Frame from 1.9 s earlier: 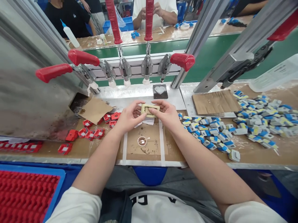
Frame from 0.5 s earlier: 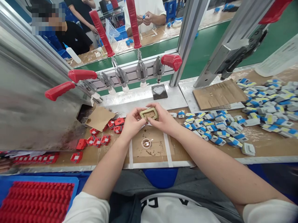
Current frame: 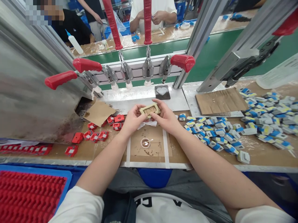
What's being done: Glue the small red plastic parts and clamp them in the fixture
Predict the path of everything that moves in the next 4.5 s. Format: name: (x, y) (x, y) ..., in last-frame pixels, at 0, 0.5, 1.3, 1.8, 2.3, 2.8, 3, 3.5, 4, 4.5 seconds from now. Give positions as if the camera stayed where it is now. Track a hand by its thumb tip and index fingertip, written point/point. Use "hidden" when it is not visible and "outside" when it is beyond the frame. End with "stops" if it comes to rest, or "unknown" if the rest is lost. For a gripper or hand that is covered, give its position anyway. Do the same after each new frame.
beige rectangular fixture block: (150, 110) (149, 112) (147, 113) (146, 114) (146, 116) (149, 112) stops
left hand: (150, 115)/(147, 108) (150, 116)/(148, 111) (152, 115)/(149, 113) (150, 115)/(147, 113) (150, 118)/(146, 115) (149, 113)/(148, 109) (151, 114)/(150, 112) (149, 116)/(148, 115) (148, 115)/(143, 116) (151, 114)/(145, 115)
right hand: (151, 114)/(151, 100) (152, 115)/(149, 101) (153, 114)/(146, 102) (153, 115)/(146, 102) (152, 120)/(144, 105) (154, 114)/(149, 100) (155, 113)/(151, 102) (151, 114)/(152, 106) stops

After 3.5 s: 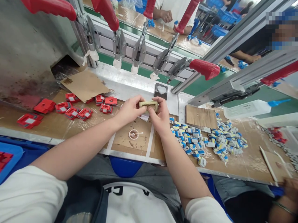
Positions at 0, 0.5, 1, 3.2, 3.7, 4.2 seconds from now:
left hand: (146, 109)/(144, 107) (145, 108)/(140, 107) (148, 107)/(142, 107) (151, 103)/(146, 96) (150, 105)/(148, 97) (150, 104)/(149, 98)

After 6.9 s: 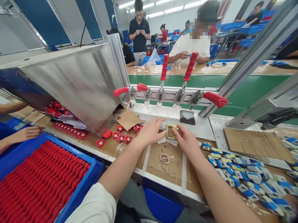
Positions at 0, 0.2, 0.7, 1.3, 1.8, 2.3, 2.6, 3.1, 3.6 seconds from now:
brown cardboard sheet: (128, 119) (126, 116) (125, 116) (172, 127) (174, 128) (169, 133) (170, 135) (169, 132) (175, 131)
left hand: (166, 131)/(166, 120) (142, 121)/(141, 116) (135, 118)/(138, 115) (167, 115)/(163, 99) (167, 117)/(161, 120) (173, 125)/(167, 129) (177, 132)/(169, 136) (178, 128)/(168, 131) (173, 119)/(170, 121)
right hand: (173, 129)/(173, 126) (174, 132)/(175, 127) (175, 131)/(176, 126) (188, 121)/(185, 121) (186, 121)/(182, 121) (174, 127)/(178, 128) (175, 135)/(179, 136) (176, 131)/(177, 135) (184, 126)/(180, 123)

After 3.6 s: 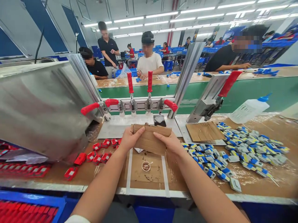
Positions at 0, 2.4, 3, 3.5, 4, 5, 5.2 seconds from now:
brown cardboard sheet: (151, 138) (129, 128) stops
small torn cardboard piece: hidden (142, 126) (148, 128) (149, 128) (148, 131) stops
left hand: (145, 128)/(145, 130) (135, 128)/(142, 122) (148, 131)/(146, 131) (147, 131)/(146, 132) (150, 134)/(149, 130) (150, 133)/(147, 128) (149, 132)/(146, 130)
right hand: (154, 132)/(153, 130) (146, 120)/(142, 124) (148, 131)/(148, 130) (150, 130)/(150, 130) (152, 132)/(153, 130) (148, 133)/(148, 129) (148, 132)/(148, 129)

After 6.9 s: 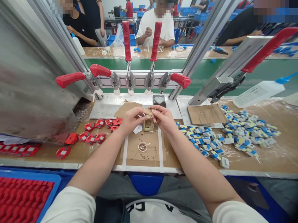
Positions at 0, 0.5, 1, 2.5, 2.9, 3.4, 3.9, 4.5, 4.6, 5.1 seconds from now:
small torn cardboard piece: (148, 112) (149, 113) (148, 113) (148, 110) (148, 112) (147, 111) (148, 118) (148, 121) stops
left hand: (149, 119)/(146, 115) (149, 115)/(147, 115) (147, 112)/(146, 114) (149, 113)/(144, 106) (149, 114)/(145, 108) (149, 115)/(146, 107) (149, 132)/(148, 117) (151, 131)/(148, 119) (152, 131)/(147, 119) (146, 122)/(148, 118)
right hand: (152, 110)/(150, 108) (150, 114)/(151, 114) (149, 114)/(149, 115) (147, 111)/(147, 112) (149, 111)/(148, 112) (150, 110)/(149, 111) (151, 121)/(150, 121) (151, 126)/(147, 123) (151, 126)/(147, 124) (151, 130)/(144, 125)

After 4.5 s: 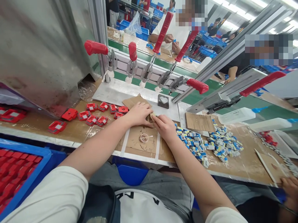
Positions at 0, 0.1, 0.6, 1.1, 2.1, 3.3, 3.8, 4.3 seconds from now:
small torn cardboard piece: (153, 116) (152, 116) (152, 115) (151, 116) (159, 110) (160, 107) (157, 113) (152, 114)
left hand: (153, 126)/(151, 114) (153, 126)/(151, 114) (151, 116)/(151, 113) (150, 122)/(151, 113) (159, 111)/(160, 111) (159, 110)/(157, 108) (156, 120)/(154, 114) (149, 125)/(149, 113)
right hand: (155, 120)/(150, 117) (154, 120)/(150, 118) (154, 124)/(148, 118) (151, 121)/(153, 115) (161, 112)/(161, 111) (163, 108)/(160, 109) (159, 109)/(158, 115) (153, 113)/(155, 119)

